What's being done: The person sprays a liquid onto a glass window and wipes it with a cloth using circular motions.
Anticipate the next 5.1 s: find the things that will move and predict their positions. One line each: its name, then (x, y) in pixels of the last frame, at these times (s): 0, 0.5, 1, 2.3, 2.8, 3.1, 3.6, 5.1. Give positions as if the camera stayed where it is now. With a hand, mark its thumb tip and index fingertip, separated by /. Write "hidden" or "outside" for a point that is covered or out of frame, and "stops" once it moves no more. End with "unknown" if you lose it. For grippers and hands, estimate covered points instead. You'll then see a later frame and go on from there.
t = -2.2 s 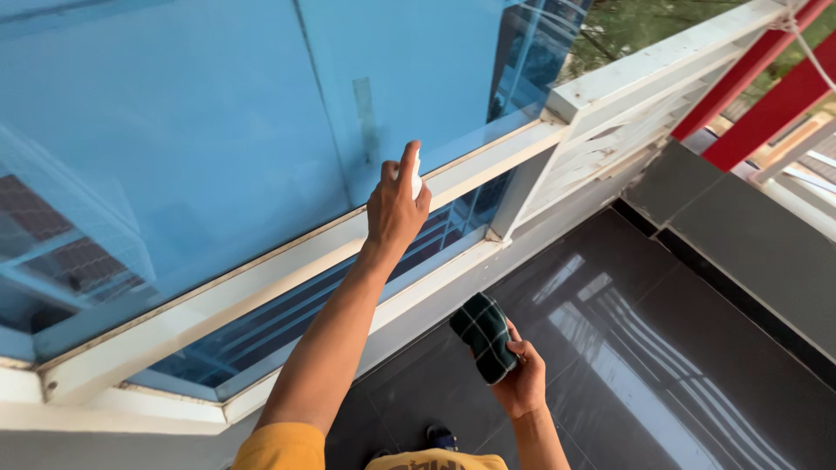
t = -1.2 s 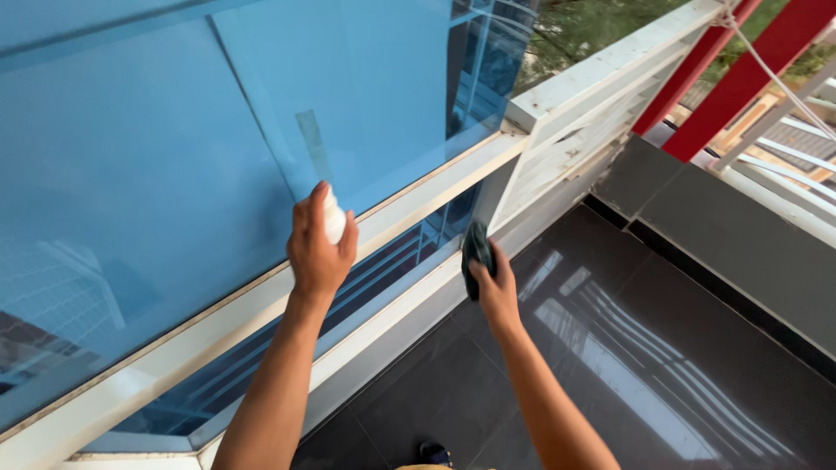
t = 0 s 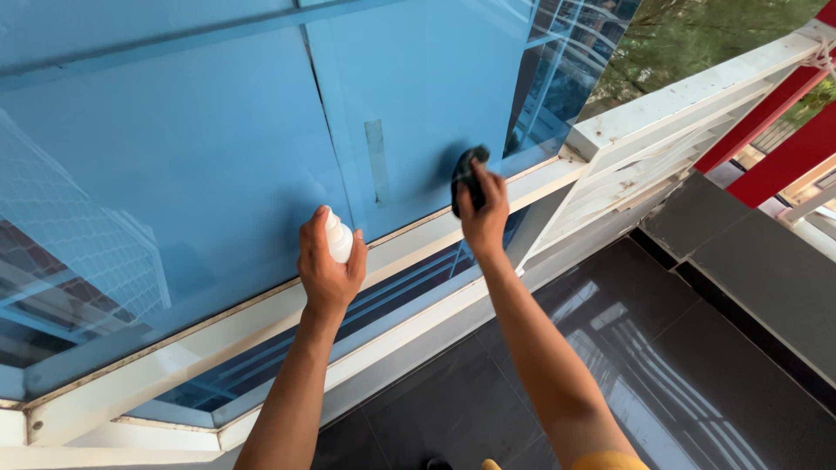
dark green checked cloth: (468, 179) (494, 154) (501, 160) (488, 179) (465, 200) (497, 162) (461, 184) (484, 172)
right hand: (466, 183)/(478, 159) (485, 167)/(509, 138) (492, 170)/(516, 142) (490, 176)/(504, 156) (471, 194)/(481, 181) (499, 159)/(509, 139) (461, 182)/(474, 161) (481, 170)/(492, 151)

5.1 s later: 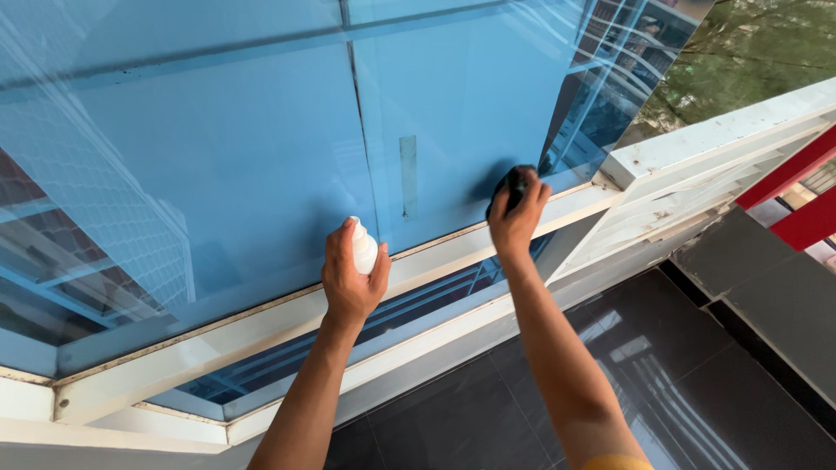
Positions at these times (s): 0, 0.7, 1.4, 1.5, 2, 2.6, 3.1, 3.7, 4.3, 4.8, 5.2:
dark green checked cloth: (511, 191) (461, 230) (536, 207) (520, 210) (479, 221) (503, 214) (522, 194) (532, 173) (531, 170) (548, 163) (504, 187)
right hand: (508, 189)/(520, 170) (458, 228)/(469, 209) (538, 199)/(552, 184) (521, 207)/(535, 190) (477, 220)/(490, 201) (503, 216)/(514, 197) (523, 196)/(535, 176) (530, 177)/(541, 154) (530, 178)/(539, 152) (545, 167)/(580, 147) (500, 205)/(511, 171)

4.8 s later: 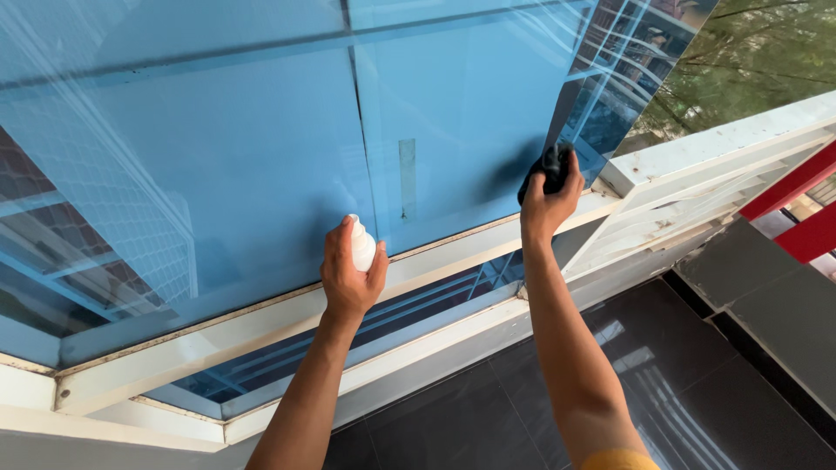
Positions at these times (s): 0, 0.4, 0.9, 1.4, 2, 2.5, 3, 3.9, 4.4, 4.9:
dark green checked cloth: (547, 171) (503, 194) (489, 174) (508, 190) (488, 208) (473, 216) (473, 209) (517, 216) (432, 245) (518, 217)
right hand: (544, 174)/(579, 155) (499, 211)/(510, 178) (485, 187)/(498, 159) (506, 197)/(521, 173) (484, 225)/(482, 203) (476, 233)/(469, 214) (477, 225)/(470, 207) (519, 232)/(517, 214) (434, 264)/(428, 248) (512, 236)/(512, 217)

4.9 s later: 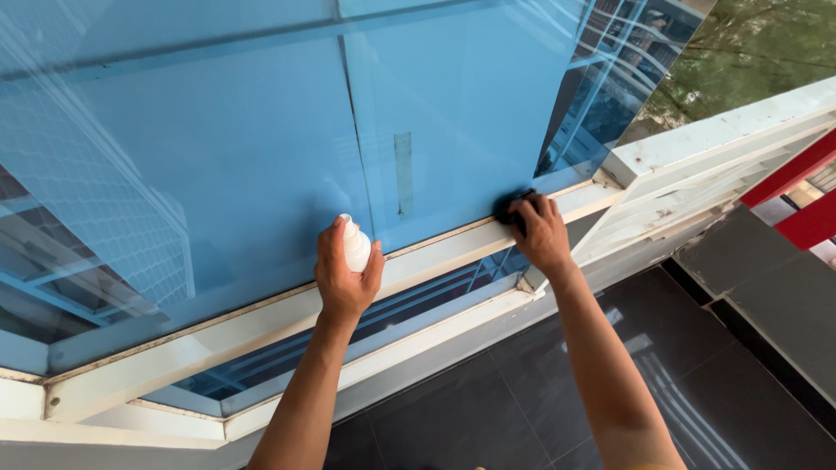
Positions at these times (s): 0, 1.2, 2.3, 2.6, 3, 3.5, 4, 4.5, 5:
small white spray bottle: (355, 245) (357, 245) (357, 247) (357, 248) (356, 247) (358, 246) (349, 247) (315, 250) (317, 250)
dark green checked cloth: (517, 210) (459, 231) (445, 213) (448, 201) (514, 160) (533, 193) (439, 213) (371, 215) (419, 182)
left hand: (377, 243)/(340, 218) (378, 243)/(343, 219) (380, 244)/(345, 218) (379, 245)/(344, 219) (379, 244)/(343, 219) (381, 245)/(346, 219) (372, 243)/(336, 217) (339, 246)/(299, 222) (340, 245)/(300, 222)
right hand: (511, 230)/(511, 210) (459, 225)/(466, 208) (427, 228)/(436, 209) (411, 227)/(430, 198) (472, 182)/(490, 154) (523, 186)/(557, 175) (416, 233)/(447, 202) (362, 245)/(369, 215) (397, 205)/(422, 175)

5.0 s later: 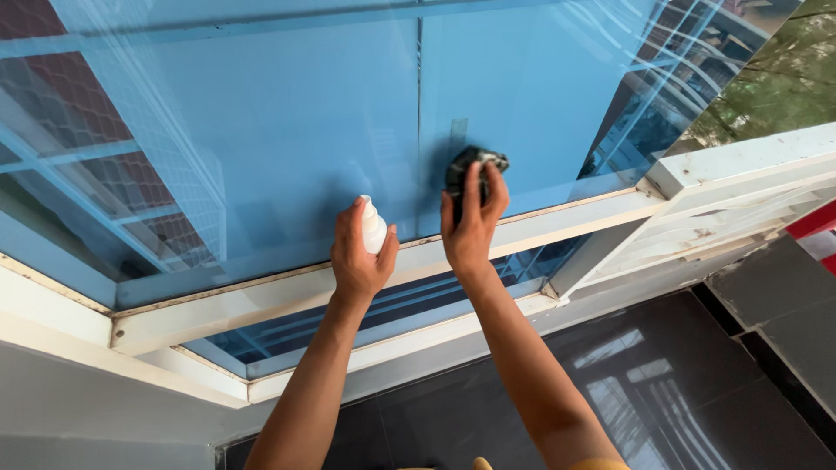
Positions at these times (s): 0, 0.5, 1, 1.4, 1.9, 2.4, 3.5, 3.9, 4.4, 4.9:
dark green checked cloth: (474, 174) (483, 194) (464, 216) (436, 220) (450, 206) (491, 223) (539, 213) (599, 208) (507, 229) (465, 233)
right hand: (449, 194)/(480, 167) (469, 212)/(475, 185) (455, 239)/(449, 217) (439, 237)/(430, 219) (455, 224)/(452, 199) (498, 250)/(475, 234) (543, 236)/(519, 226) (603, 209)/(608, 186) (511, 229)/(524, 208) (466, 234)/(475, 212)

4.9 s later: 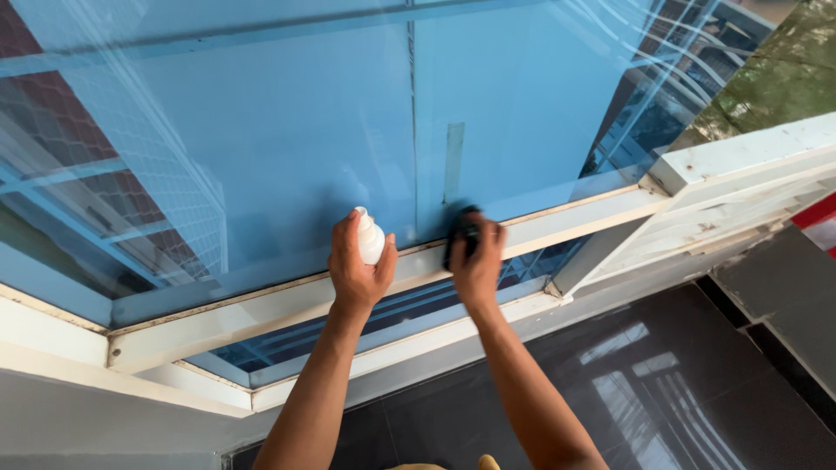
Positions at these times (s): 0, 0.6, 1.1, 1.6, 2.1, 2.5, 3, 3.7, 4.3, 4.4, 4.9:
dark green checked cloth: (462, 235) (482, 219) (462, 227) (433, 217) (446, 192) (452, 232) (451, 223) (472, 214) (497, 182) (471, 195) (516, 190)
right hand: (464, 236)/(472, 213) (476, 226)/(477, 205) (459, 242)/(467, 211) (434, 235)/(428, 207) (440, 214)/(445, 183) (450, 252)/(439, 232) (454, 245)/(446, 218) (471, 234)/(471, 205) (486, 204)/(497, 170) (470, 218)/(471, 186) (506, 205)/(524, 178)

